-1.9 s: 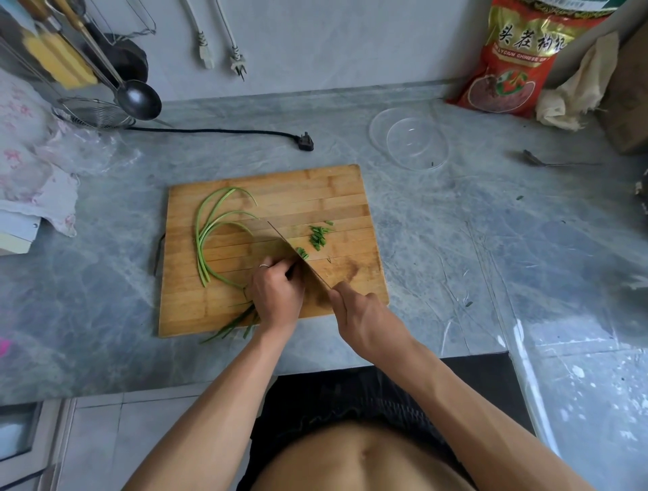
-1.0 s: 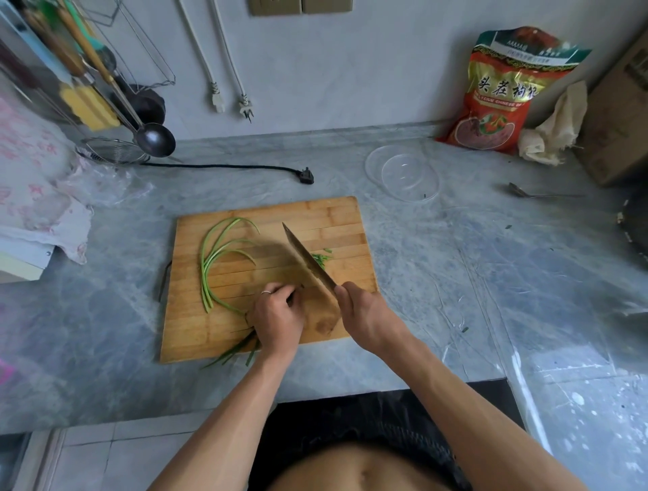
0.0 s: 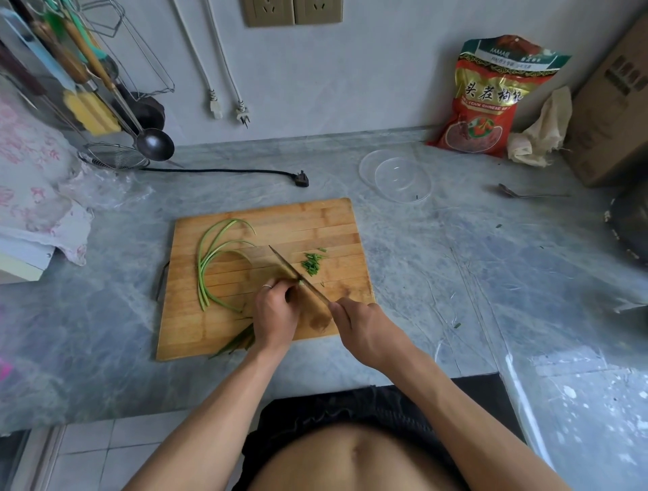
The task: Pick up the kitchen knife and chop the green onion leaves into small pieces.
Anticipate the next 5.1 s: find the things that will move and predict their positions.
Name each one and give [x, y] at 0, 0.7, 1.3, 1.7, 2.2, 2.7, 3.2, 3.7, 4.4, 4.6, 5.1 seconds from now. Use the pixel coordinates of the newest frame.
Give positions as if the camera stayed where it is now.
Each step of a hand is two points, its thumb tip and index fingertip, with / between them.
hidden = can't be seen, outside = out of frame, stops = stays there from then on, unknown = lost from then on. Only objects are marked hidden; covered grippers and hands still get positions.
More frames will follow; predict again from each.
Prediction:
steel kitchen cleaver: [307, 282] [302, 279] [303, 280] [303, 276] [300, 272] [310, 262] [304, 284] [301, 286] [305, 290] [298, 286] [303, 285]
right hand: [332, 303]/[346, 328] [325, 302]/[333, 318] [328, 306]/[337, 318] [323, 299]/[334, 316] [319, 294]/[326, 307] [332, 278]/[342, 301] [330, 302]/[345, 326] [326, 308]/[338, 327] [330, 312]/[339, 327] [323, 309]/[334, 323] [326, 304]/[337, 321]

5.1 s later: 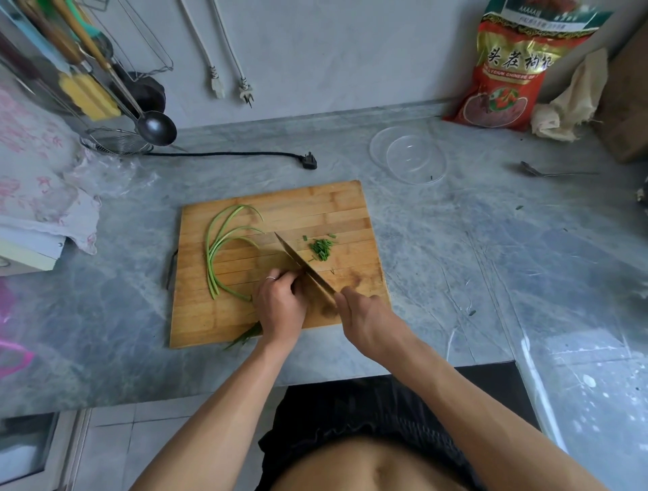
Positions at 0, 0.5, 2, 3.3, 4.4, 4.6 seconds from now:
steel kitchen cleaver: [313, 273] [319, 256] [313, 274] [300, 261] [315, 262] [312, 270]
left hand: [294, 284]/[302, 280] [300, 281]/[302, 279] [299, 274]/[305, 273] [304, 276]/[307, 283] [298, 279]/[299, 274] [293, 277]/[300, 271]
right hand: [338, 293]/[348, 310] [342, 274]/[351, 296] [342, 296]/[357, 319] [321, 281]/[334, 295] [344, 280]/[359, 304] [340, 288]/[359, 312]

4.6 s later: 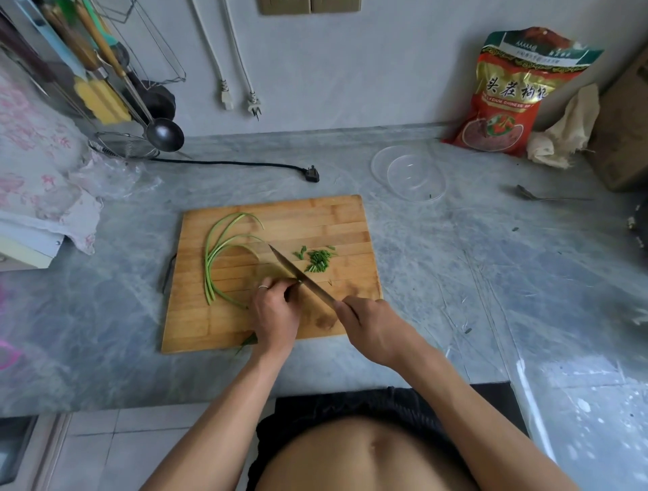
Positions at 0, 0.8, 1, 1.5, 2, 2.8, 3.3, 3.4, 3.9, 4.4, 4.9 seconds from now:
steel kitchen cleaver: [309, 281] [307, 289] [305, 288] [301, 289] [304, 287] [296, 280] [307, 267] [310, 264] stops
left hand: [290, 289]/[296, 283] [291, 291]/[297, 286] [291, 290]/[297, 287] [289, 292]/[295, 295] [290, 292]/[297, 292] [290, 294]/[298, 297] [291, 291]/[300, 292] [293, 292]/[298, 290] [291, 292]/[294, 290] [291, 297]/[293, 288] [298, 286]/[298, 284]
right hand: [337, 301]/[355, 326] [333, 312]/[348, 335] [332, 312]/[348, 332] [325, 313]/[342, 325] [329, 310]/[343, 324] [319, 302]/[332, 317] [328, 283]/[337, 303] [332, 279]/[341, 300] [335, 276]/[341, 305] [333, 272]/[340, 302] [334, 280]/[347, 308]

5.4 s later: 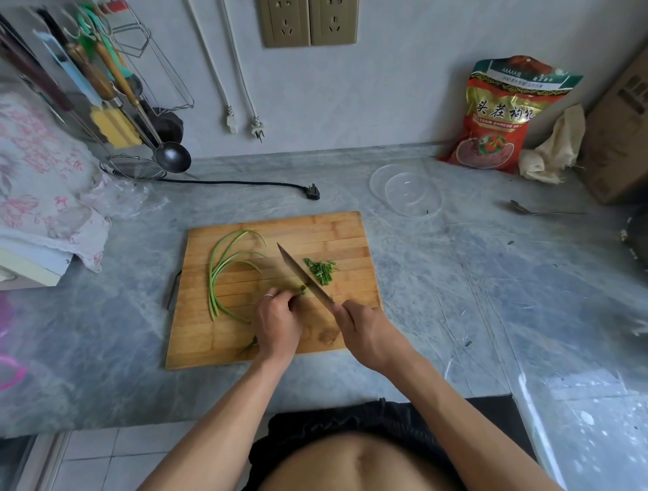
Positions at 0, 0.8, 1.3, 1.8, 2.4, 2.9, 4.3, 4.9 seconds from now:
steel kitchen cleaver: [312, 284] [306, 292] [305, 291] [310, 296] [309, 295] [318, 281] [314, 300] [310, 298]
right hand: [336, 305]/[351, 330] [331, 315]/[349, 338] [328, 315]/[342, 329] [335, 321]/[348, 333] [333, 319]/[346, 331] [339, 298]/[347, 318] [339, 323]/[356, 347] [335, 322]/[352, 338]

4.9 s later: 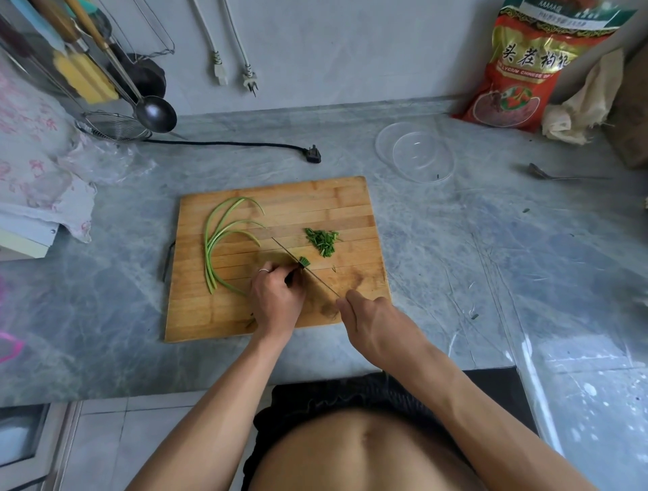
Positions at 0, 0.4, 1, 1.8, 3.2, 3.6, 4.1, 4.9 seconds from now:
steel kitchen cleaver: [312, 273] [310, 273] [311, 272] [303, 261] [315, 266] stops
left hand: [295, 273]/[300, 266] [290, 280]/[295, 281] [291, 277]/[298, 277] [294, 273]/[299, 280] [288, 283]/[294, 275] [291, 272]/[297, 267] [293, 269]/[300, 264] [292, 271]/[297, 270]
right hand: [339, 299]/[356, 315] [336, 298]/[352, 310] [337, 296]/[352, 309] [325, 282]/[339, 297] [343, 286]/[360, 311] [341, 292]/[356, 315] [339, 294]/[356, 310] [344, 296]/[358, 308]

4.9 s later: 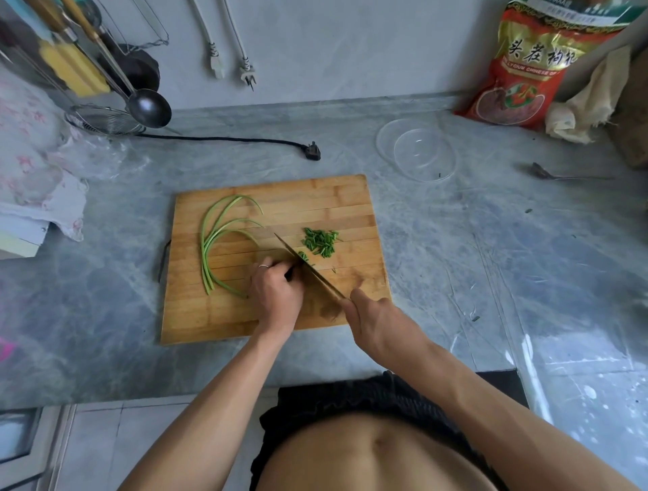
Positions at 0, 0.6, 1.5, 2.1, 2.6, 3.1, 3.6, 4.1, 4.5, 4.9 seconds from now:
steel kitchen cleaver: [316, 273] [297, 255] [307, 239] [325, 241] [333, 235] [311, 261] [303, 273] [306, 274] [303, 274] [300, 275]
left hand: [291, 272]/[296, 271] [296, 269]/[297, 275] [293, 270]/[298, 268] [294, 274]/[295, 268] [292, 274]/[296, 266] [292, 274]/[293, 267] [286, 273]/[291, 269] [289, 273]/[290, 277] [290, 276]/[290, 282] [291, 277]/[291, 284]
right hand: [345, 299]/[358, 311] [321, 276]/[334, 290] [331, 255]/[343, 277] [348, 271]/[363, 294] [362, 260]/[360, 279] [338, 281]/[351, 306] [330, 297]/[338, 315] [332, 298]/[342, 310] [328, 300]/[339, 308] [325, 301]/[337, 309]

